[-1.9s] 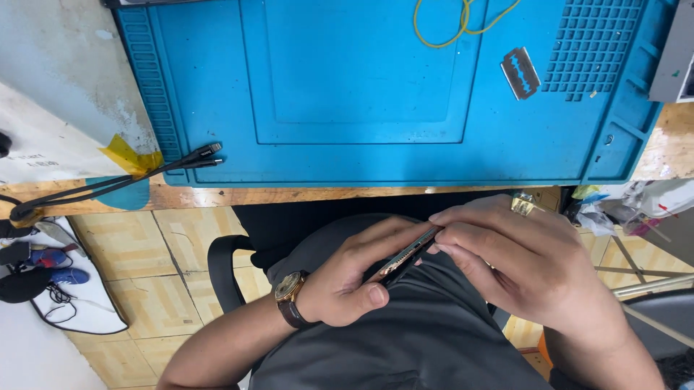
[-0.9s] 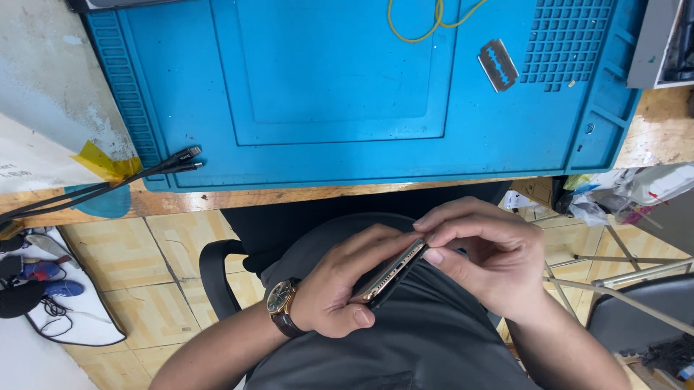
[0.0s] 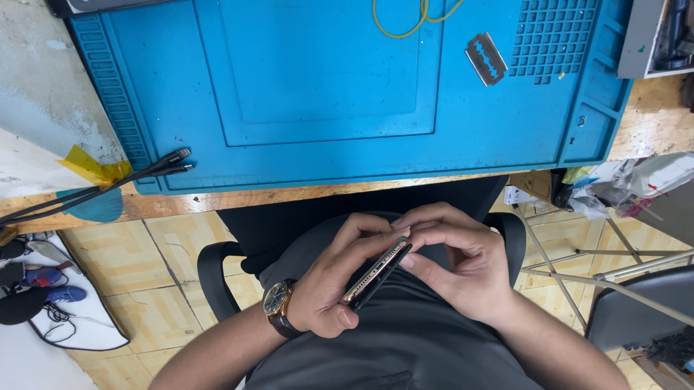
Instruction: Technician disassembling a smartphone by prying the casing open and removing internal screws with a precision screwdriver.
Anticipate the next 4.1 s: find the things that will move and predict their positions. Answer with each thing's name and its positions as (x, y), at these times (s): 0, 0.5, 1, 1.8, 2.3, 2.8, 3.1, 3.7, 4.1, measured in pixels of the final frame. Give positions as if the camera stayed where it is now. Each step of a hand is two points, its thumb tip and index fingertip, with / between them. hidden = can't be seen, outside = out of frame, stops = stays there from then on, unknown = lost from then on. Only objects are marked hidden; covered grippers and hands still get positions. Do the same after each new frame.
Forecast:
gold smartphone: (377, 274) (373, 269) (366, 266) (349, 273) (294, 246) (331, 246) (320, 250) (324, 235) (329, 245)
left hand: (345, 316)/(399, 236) (339, 311)/(397, 234) (339, 309)/(392, 232) (313, 314)/(381, 236) (205, 212)/(337, 183) (261, 227)/(354, 210) (245, 229)/(373, 179) (280, 297)/(332, 177) (299, 307)/(338, 180)
right hand: (403, 257)/(402, 248) (392, 260)/(392, 249) (389, 261)/(392, 254) (387, 270)/(385, 260) (413, 298)/(407, 253) (356, 337)/(347, 277) (351, 321)/(343, 272) (342, 295)/(382, 208) (336, 290)/(384, 219)

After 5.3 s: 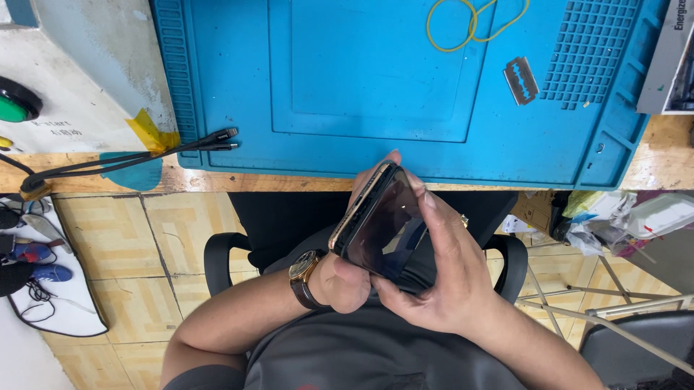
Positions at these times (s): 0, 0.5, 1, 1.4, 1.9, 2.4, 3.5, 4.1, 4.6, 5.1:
gold smartphone: (382, 222) (382, 222) (387, 221) (386, 217) (406, 216) (431, 232) (422, 239) (406, 240) (428, 236) (448, 227)
left hand: (337, 262)/(392, 161) (338, 262)/(396, 170) (301, 248)/(415, 168) (363, 215)/(404, 172) (354, 236)/(406, 160) (304, 181)/(426, 172) (368, 210)/(408, 227) (385, 227)/(439, 246) (397, 250)/(445, 187) (451, 292)/(447, 189)
right hand: (374, 273)/(427, 200) (373, 273)/(431, 197) (383, 253)/(454, 213) (397, 242)/(449, 220) (419, 242)/(478, 203) (493, 234)/(452, 237) (467, 259)/(445, 220) (450, 281)/(456, 227) (489, 261)/(505, 201) (458, 277)/(481, 169)

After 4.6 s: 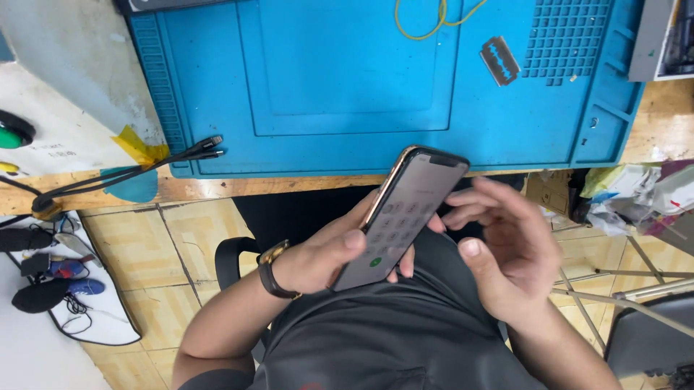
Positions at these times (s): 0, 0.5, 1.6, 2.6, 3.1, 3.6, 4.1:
gold smartphone: (399, 220) (419, 210) (409, 184) (429, 180) (428, 180) (414, 176) (379, 175)
left hand: (360, 234)/(419, 171) (426, 274)/(415, 172) (355, 231)/(362, 139) (380, 284)/(363, 156) (385, 284)/(367, 158) (358, 261)/(368, 151) (334, 206)/(344, 133)
right hand: (468, 242)/(482, 180) (429, 258)/(452, 149) (471, 213)/(447, 147) (486, 205)/(480, 143) (485, 203)/(480, 141) (470, 203)/(462, 140) (444, 199)/(433, 128)

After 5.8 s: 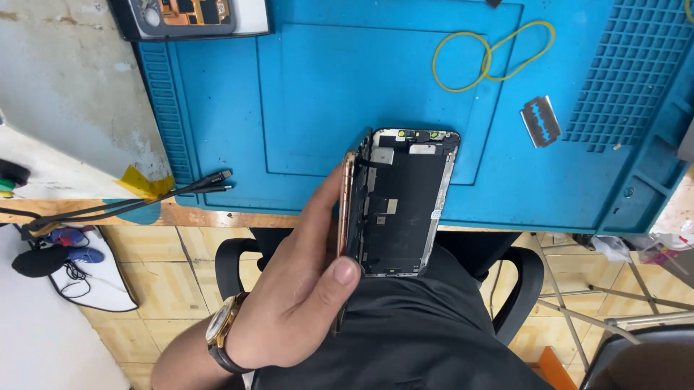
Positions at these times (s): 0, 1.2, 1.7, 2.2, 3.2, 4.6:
gold smartphone: (388, 208) (383, 196) (384, 196) (378, 198) (407, 199) (407, 200)
dark blue precision screwdriver: hidden (528, 160) (530, 161) (430, 181) (616, 207) (566, 233)
left hand: (349, 262)/(349, 159) (352, 255)/(348, 156) (353, 253)/(350, 155) (347, 255)/(345, 155) (377, 255)/(368, 159) (383, 253)/(369, 162)
right hand: (681, 267)/(681, 278) (496, 164)/(519, 149) (498, 171)/(520, 151) (431, 162)/(430, 148) (612, 215)/(603, 191) (551, 243)/(548, 215)

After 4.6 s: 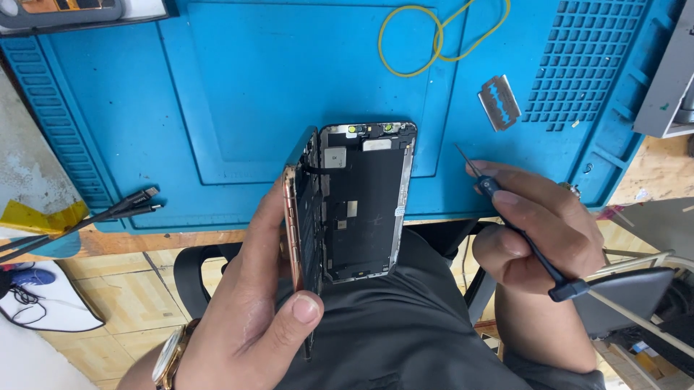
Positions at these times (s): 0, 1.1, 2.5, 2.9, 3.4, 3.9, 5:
gold smartphone: (345, 209) (338, 205) (325, 220) (324, 243) (325, 244) (337, 243) (335, 248)
dark blue precision screwdriver: (523, 230) (551, 197) (512, 170) (463, 132) (447, 135) (427, 142) hidden
left hand: (312, 287)/(302, 163) (303, 288)/(295, 163) (288, 293)/(286, 163) (285, 316)/(280, 171) (292, 311)/(283, 170) (303, 311)/(293, 172) (287, 327)/(281, 173)
right hand: (509, 233)/(505, 201) (535, 195)/(523, 165) (446, 168)/(475, 120) (421, 172)/(489, 120) (444, 168)/(448, 126) (431, 174)/(462, 164) (426, 260)/(467, 225)

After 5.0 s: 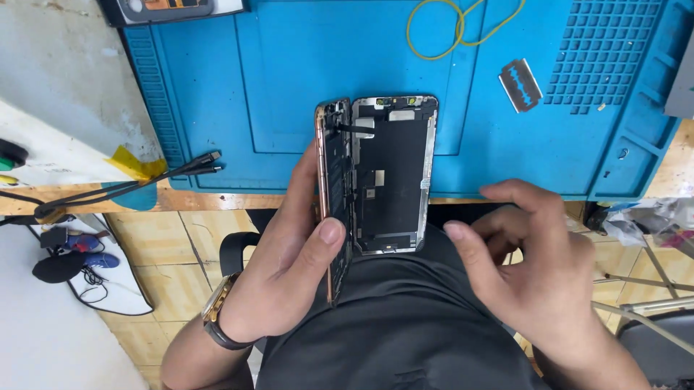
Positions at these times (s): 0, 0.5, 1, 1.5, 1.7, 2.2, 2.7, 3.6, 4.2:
gold smartphone: (371, 182) (403, 171) (394, 156) (398, 183) (403, 184) (456, 191) (431, 162) (429, 160) (422, 169)
left hand: (332, 222)/(331, 130) (330, 221)/(325, 255) (382, 209)/(384, 160) (370, 225)/(413, 218) (401, 297)/(438, 269) (434, 158)/(459, 115) (379, 133)/(391, 110) (370, 122)/(382, 101) (363, 133)/(366, 102)
right hand: (453, 227)/(493, 195) (469, 232)/(492, 173) (470, 151)/(449, 110) (476, 165)/(444, 138) (491, 154)/(461, 130) (554, 156)/(555, 95) outside outside outside

